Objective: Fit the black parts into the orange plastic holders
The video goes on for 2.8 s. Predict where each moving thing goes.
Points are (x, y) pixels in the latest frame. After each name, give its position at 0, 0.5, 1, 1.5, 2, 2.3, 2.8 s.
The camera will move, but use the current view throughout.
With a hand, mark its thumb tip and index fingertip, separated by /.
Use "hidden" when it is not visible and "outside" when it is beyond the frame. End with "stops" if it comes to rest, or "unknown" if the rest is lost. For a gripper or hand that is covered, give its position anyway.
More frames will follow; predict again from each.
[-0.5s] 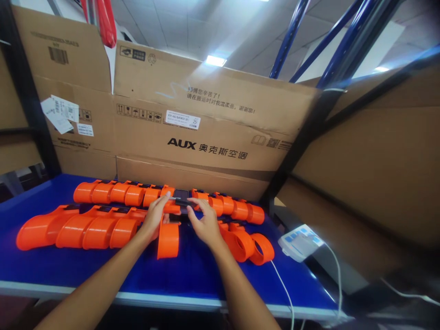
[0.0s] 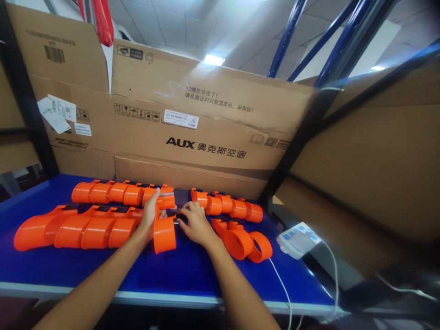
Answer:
orange plastic holder: (164, 230) (167, 237) (169, 244) (170, 242) (168, 242) (168, 244) (171, 241)
right hand: (179, 219)/(176, 213) (182, 212)/(180, 209) (184, 205)/(183, 205) (185, 204)/(184, 206) (187, 205)/(186, 207) (185, 206)/(185, 206) (187, 204)/(186, 203)

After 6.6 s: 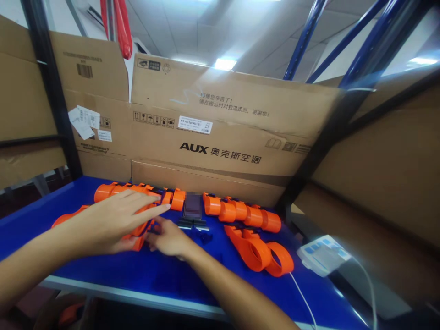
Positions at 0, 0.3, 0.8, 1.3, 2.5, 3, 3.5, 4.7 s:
orange plastic holder: hidden (178, 208) (197, 226) (191, 232) hidden (177, 224) (180, 228) (187, 240)
left hand: (136, 227)/(165, 209) (168, 232)/(198, 221) (197, 200)/(196, 190) (195, 203)/(192, 193) unknown
right hand: (146, 233)/(147, 225) (191, 208)/(188, 207) (204, 205)/(199, 201) (200, 212)/(199, 216) (195, 221)/(193, 217) (185, 239)/(176, 235) unknown

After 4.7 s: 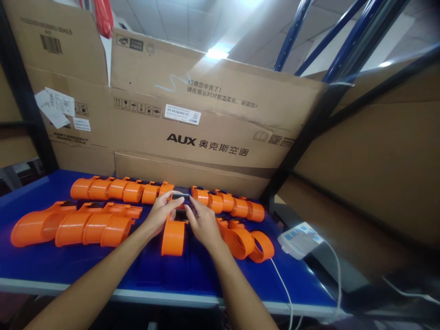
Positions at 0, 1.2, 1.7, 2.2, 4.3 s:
orange plastic holder: (173, 233) (175, 238) (163, 223) (166, 222) (167, 232)
left hand: (184, 198)/(183, 195) (184, 198)/(185, 199) (168, 186)/(171, 190) (169, 186)/(171, 192) (173, 189)/(178, 194)
right hand: (188, 208)/(187, 194) (189, 209)/(188, 201) (197, 206)/(197, 213) (187, 217)/(186, 215) (191, 209)/(189, 206)

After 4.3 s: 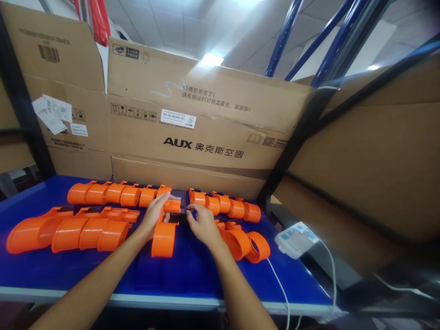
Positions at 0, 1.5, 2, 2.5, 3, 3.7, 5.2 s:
orange plastic holder: (164, 235) (149, 212) (160, 214) (171, 216) (156, 219) (121, 237) (117, 234)
orange plastic holder: (67, 234) (67, 234) (67, 234) (67, 234) hidden hidden (174, 222)
left hand: (170, 192)/(174, 196) (152, 184)/(156, 182) unknown
right hand: (188, 211)/(186, 208) (174, 218)/(169, 218) (182, 211)/(179, 199) (170, 233)/(175, 201) (154, 232)/(160, 207) (111, 255)/(130, 222) (184, 203)/(183, 207)

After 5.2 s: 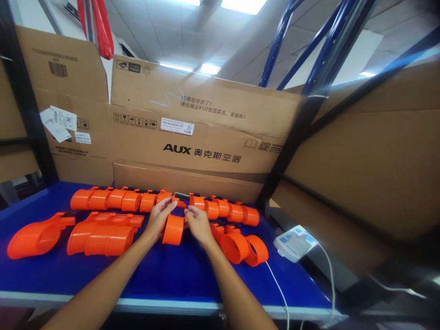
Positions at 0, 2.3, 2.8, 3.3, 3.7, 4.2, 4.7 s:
orange plastic holder: (173, 226) hidden (163, 225) (172, 235) (174, 242) (173, 240) (177, 242)
right hand: (183, 208)/(182, 212) (184, 241)/(180, 239) (183, 235)/(178, 235) (186, 213)/(190, 200) (185, 216)/(184, 206) (185, 218)/(184, 204) (187, 221)/(184, 204)

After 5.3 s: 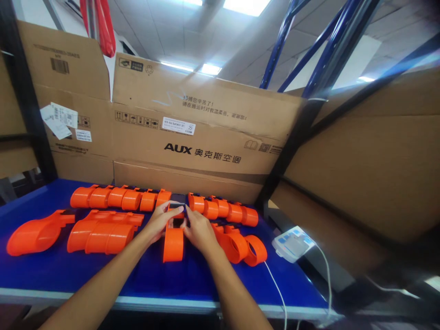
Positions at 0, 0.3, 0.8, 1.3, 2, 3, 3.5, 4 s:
orange plastic holder: (173, 241) (173, 243) (164, 234) (164, 233) (170, 243) (154, 222) (159, 226) (166, 246)
slim dark hand tool: hidden hidden hidden (179, 216) (187, 210) hidden hidden hidden
left hand: (183, 207)/(181, 204) (182, 205)/(181, 207) (169, 196)/(170, 199) (168, 195)/(171, 199) (180, 202)/(182, 204) (145, 192)/(161, 197) (150, 190)/(163, 199) (176, 199)/(178, 208)
right hand: (187, 220)/(183, 204) (185, 217)/(183, 208) (196, 206)/(190, 212) (182, 223)/(181, 216) (185, 213)/(182, 203) (175, 225)/(173, 219) (172, 228)/(171, 222) (183, 209)/(181, 208)

